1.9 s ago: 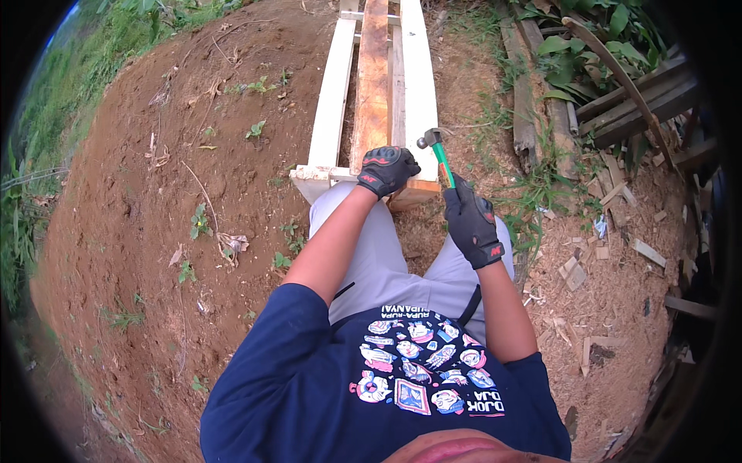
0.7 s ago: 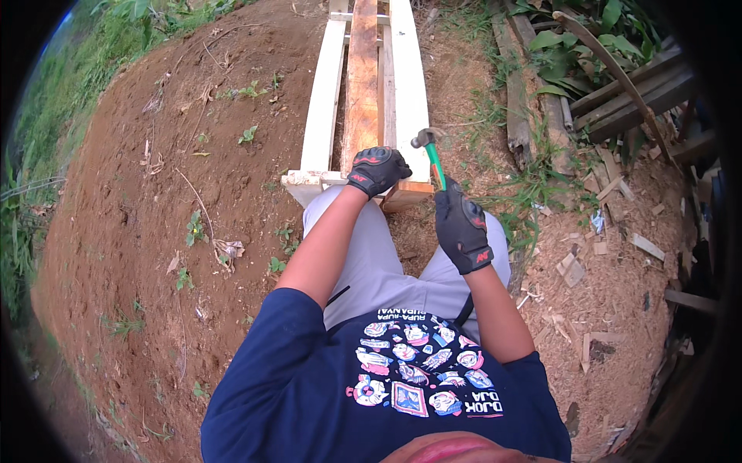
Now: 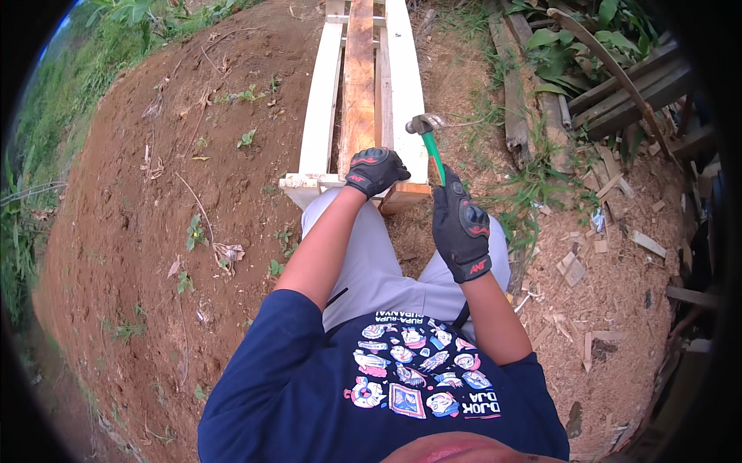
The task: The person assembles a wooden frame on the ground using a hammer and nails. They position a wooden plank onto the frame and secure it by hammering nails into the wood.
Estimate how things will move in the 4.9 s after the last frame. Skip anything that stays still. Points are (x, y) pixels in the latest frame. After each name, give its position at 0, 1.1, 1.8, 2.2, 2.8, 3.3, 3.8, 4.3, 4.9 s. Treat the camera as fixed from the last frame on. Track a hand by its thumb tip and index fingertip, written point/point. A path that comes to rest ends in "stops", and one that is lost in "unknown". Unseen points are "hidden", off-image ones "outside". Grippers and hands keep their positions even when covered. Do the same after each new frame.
green-handled claw hammer: (434, 152) (445, 149) (439, 156) (441, 156) (442, 158) (442, 156) (448, 164) (457, 187) (445, 204)
white wooden plank: (406, 72) (406, 72) (402, 72) (407, 78) (408, 79) (407, 75) (403, 85) stops
left hand: (407, 175)/(396, 170) (399, 157)/(374, 147) (385, 135)/(372, 137) (396, 137)/(375, 134) (397, 136)/(378, 135) (430, 124)/(419, 118) (439, 135)/(426, 134) (435, 132)/(428, 132) (433, 135)/(428, 134)
right hand: (438, 196)/(443, 177) (452, 191)/(454, 174) (423, 174)/(426, 176) (424, 174)/(428, 176) (424, 176)/(428, 178) (425, 177)/(426, 181) (430, 180)/(433, 185) (449, 205)/(456, 200) (446, 236)/(454, 215)

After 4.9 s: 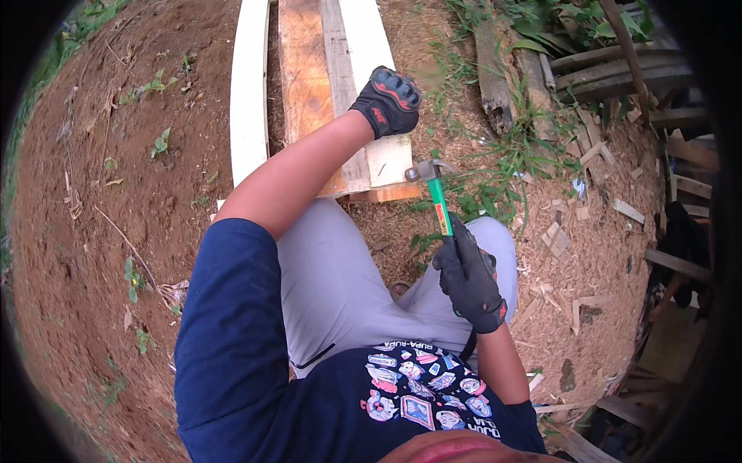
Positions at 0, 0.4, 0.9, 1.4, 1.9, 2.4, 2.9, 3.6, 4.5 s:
green-handled claw hammer: (441, 208) (432, 182) (497, 145) (418, 190) (511, 158) (455, 182) (428, 182) (433, 186) (485, 231)
white wooden plank: (369, 46) (367, 44) (364, 46) (370, 47) (363, 51) (366, 50) (360, 47) (363, 50) (385, 48)
left hand: (407, 106)/(400, 105) (410, 108)/(402, 105) (408, 107)/(402, 103) (409, 107)/(404, 105) (406, 105)/(400, 105) (410, 105)/(402, 103) (411, 102)/(400, 103) (410, 102)/(400, 104) (421, 150)/(396, 143)
right hand: (448, 252)/(453, 219) (452, 231)/(454, 192) (482, 211)/(495, 162) (447, 234)/(449, 192) (482, 232)/(503, 183) (440, 237)/(447, 195) (446, 237)/(455, 195) (447, 238)/(456, 199) (482, 262)/(485, 240)

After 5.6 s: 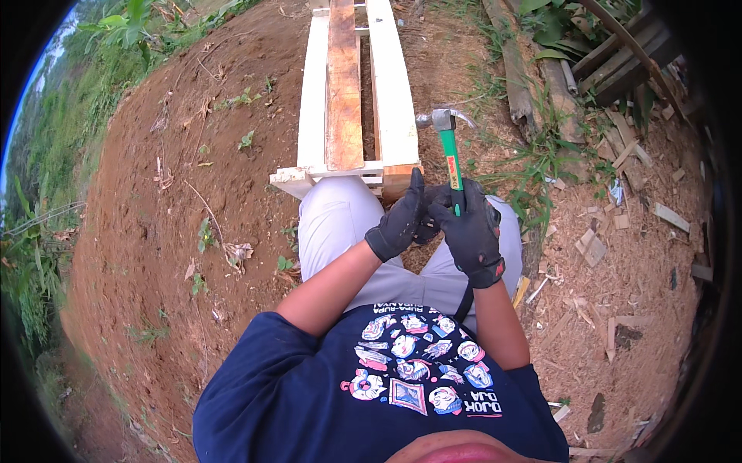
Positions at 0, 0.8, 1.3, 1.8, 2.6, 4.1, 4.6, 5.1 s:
green-handled claw hammer: (452, 162) (488, 173) (467, 186) (461, 188) (461, 192) (456, 174) (449, 165) (449, 160)
small metal nail: hidden (440, 204) (437, 204) (435, 203) hidden (419, 151) stops
left hand: (415, 167)/(460, 193) (437, 211)/(439, 198) (438, 211)/(441, 201) (436, 211)/(442, 204) (413, 145)/(409, 146) (415, 151)/(412, 152) stops
right hand: (436, 207)/(445, 194) (457, 200)/(464, 190) (455, 211)/(452, 198) (451, 212)/(447, 200) (443, 205)/(443, 206) (454, 204)/(461, 194) (453, 200)/(459, 187) (457, 194)/(464, 181)

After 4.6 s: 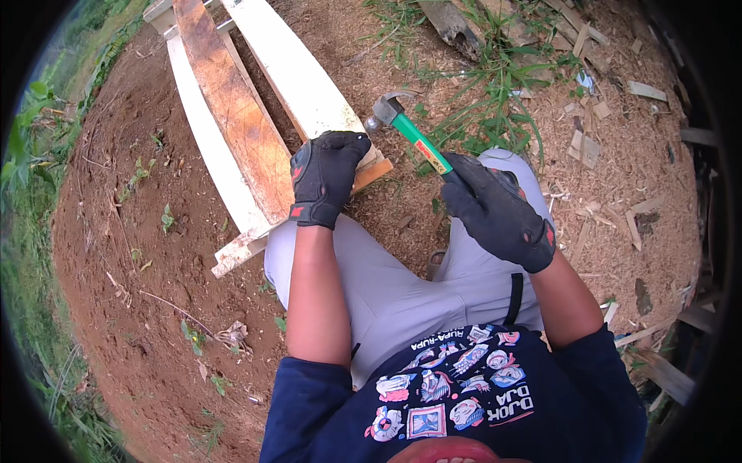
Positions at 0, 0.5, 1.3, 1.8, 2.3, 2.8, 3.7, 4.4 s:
green-handled claw hammer: (421, 145) (420, 140) (408, 139) (406, 132) (401, 127) (416, 110) (438, 65) (413, 117)
right hand: (450, 192)/(446, 167) (454, 185)/(451, 158) (450, 182)/(441, 153) (448, 177)/(440, 149) (447, 170)/(436, 130) (457, 164)/(449, 122) (474, 146)/(461, 97) (457, 172)/(445, 132)

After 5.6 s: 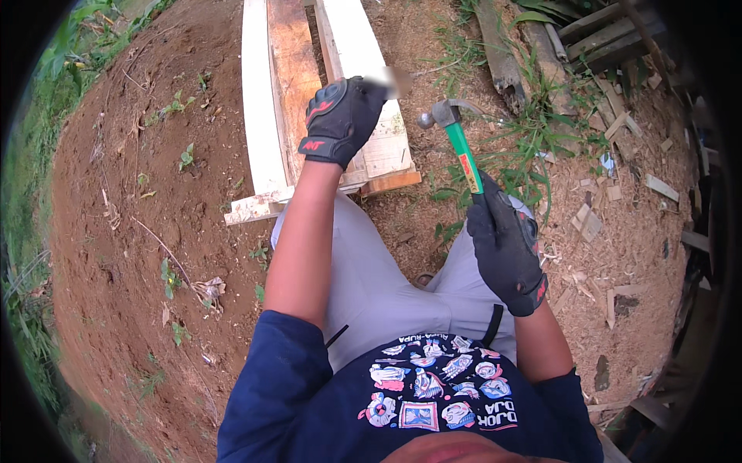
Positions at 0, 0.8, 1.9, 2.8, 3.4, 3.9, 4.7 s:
green-handled claw hammer: (463, 157) (488, 122) (484, 158) (505, 173) (497, 157) (628, 160) hidden
left hand: (393, 96)/(383, 97) (415, 104)/(395, 106) (415, 101)/(395, 105) (416, 101)/(401, 102) (412, 100)/(396, 102) (411, 92)/(392, 96) unknown
right hand: (478, 211)/(478, 179) (490, 184)/(494, 147) (480, 214)/(489, 174) (482, 220)/(494, 184) (484, 217)/(498, 178) (602, 222)/(616, 178) unknown

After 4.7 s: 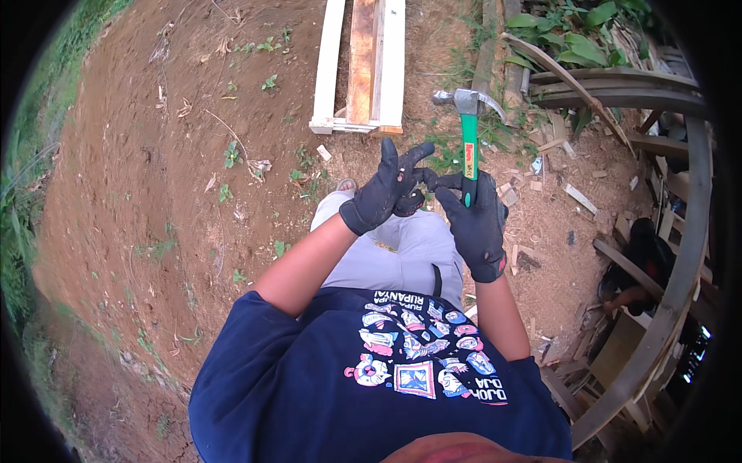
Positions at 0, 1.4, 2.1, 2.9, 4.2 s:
green-handled claw hammer: (470, 148) (502, 168) (538, 195) (574, 109) (592, 56)
left hand: (385, 137)/(433, 149) (442, 182)/(465, 171) (452, 163)/(489, 208) (543, 107)/(557, 168) (569, 59)/(578, 101)
right hand: (440, 196)/(449, 185) (448, 231)/(475, 226) (474, 237)/(498, 235) (551, 158)/(561, 152) (578, 91)/(587, 88)

